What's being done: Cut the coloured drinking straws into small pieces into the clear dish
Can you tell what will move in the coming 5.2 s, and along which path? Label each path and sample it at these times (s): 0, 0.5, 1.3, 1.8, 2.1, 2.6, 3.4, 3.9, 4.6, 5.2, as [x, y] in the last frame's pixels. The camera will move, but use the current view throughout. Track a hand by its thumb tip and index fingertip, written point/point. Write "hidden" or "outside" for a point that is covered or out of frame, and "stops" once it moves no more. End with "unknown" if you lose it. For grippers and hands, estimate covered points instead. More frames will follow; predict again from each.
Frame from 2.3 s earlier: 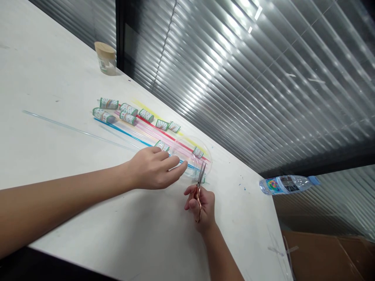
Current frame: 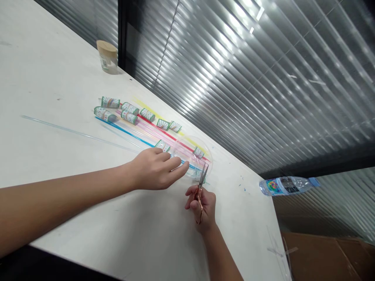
left hand: [178, 167]/[186, 166] [177, 167]/[185, 166] [177, 167]/[186, 166] [178, 167]/[185, 166] [177, 168]/[185, 166] [178, 170]/[187, 169] [179, 170]/[187, 168] [178, 168]/[182, 170] [178, 173]/[185, 172] [179, 177]/[187, 175]
right hand: [191, 202]/[187, 198] [194, 208]/[186, 199] [196, 210]/[187, 198] [194, 206]/[186, 198] [190, 208]/[184, 199] [187, 209]/[183, 200] [186, 203]/[185, 200] [187, 195]/[188, 203] [184, 208]/[183, 202] [183, 208]/[184, 203]

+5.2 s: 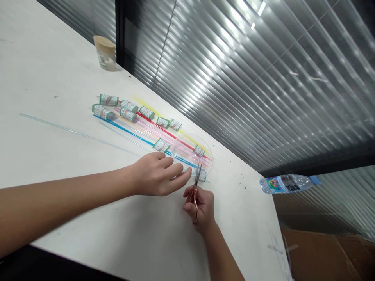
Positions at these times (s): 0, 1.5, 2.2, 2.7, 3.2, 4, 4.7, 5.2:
rose-gold scissors: [195, 191] [199, 184] [199, 188] [198, 187] [197, 187] [197, 186] [194, 189] [194, 187]
translucent pale blue straw: [105, 143] [128, 160] [132, 160] [131, 161] [133, 161] [131, 163] [131, 165] [127, 164]
left hand: [180, 176]/[188, 173] [176, 167]/[189, 166] [176, 168]/[192, 167] [178, 167]/[191, 168] [179, 172]/[197, 175] [179, 171]/[195, 172] [181, 174]/[196, 175] [180, 173]/[194, 173]
right hand: [184, 207]/[186, 201] [187, 190]/[191, 198] [189, 201]/[189, 201] [186, 200]/[189, 200] [186, 199]/[189, 201] [187, 193]/[192, 201] [183, 201]/[189, 204] [182, 197]/[191, 204]

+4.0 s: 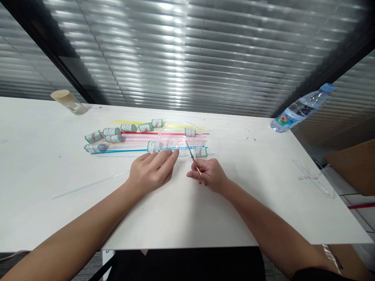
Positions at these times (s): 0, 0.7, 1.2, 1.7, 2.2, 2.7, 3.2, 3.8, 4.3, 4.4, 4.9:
right hand: [185, 173]/[199, 177] [184, 181]/[197, 180] [183, 178]/[199, 180] [186, 172]/[199, 177] [186, 176]/[200, 179] [183, 177]/[198, 179] [186, 169]/[200, 176] stops

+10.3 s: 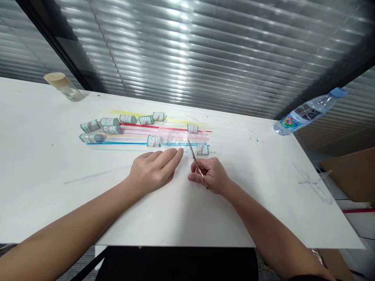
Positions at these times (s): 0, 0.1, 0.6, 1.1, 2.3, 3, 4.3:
left hand: [171, 160]/[185, 153] [172, 159]/[185, 153] [171, 156]/[182, 149] [168, 156]/[182, 147] [170, 154]/[179, 147] [170, 154]/[179, 148] [170, 155]/[183, 147]
right hand: [185, 177]/[197, 177] [185, 176]/[197, 177] [189, 168]/[199, 174] [192, 169]/[198, 174] [189, 169]/[199, 174] [190, 173]/[197, 176] [188, 169]/[198, 174]

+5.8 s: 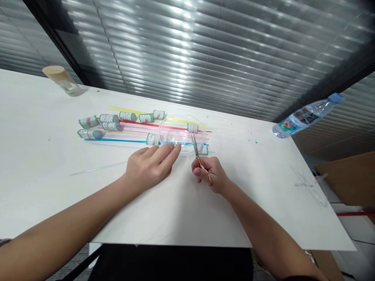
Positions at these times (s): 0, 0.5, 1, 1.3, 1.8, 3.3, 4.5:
right hand: [192, 170]/[196, 175] [194, 172]/[197, 178] [193, 172]/[197, 177] [194, 173]/[194, 176] [186, 174]/[195, 175] [188, 170]/[197, 174] [193, 171]/[197, 175]

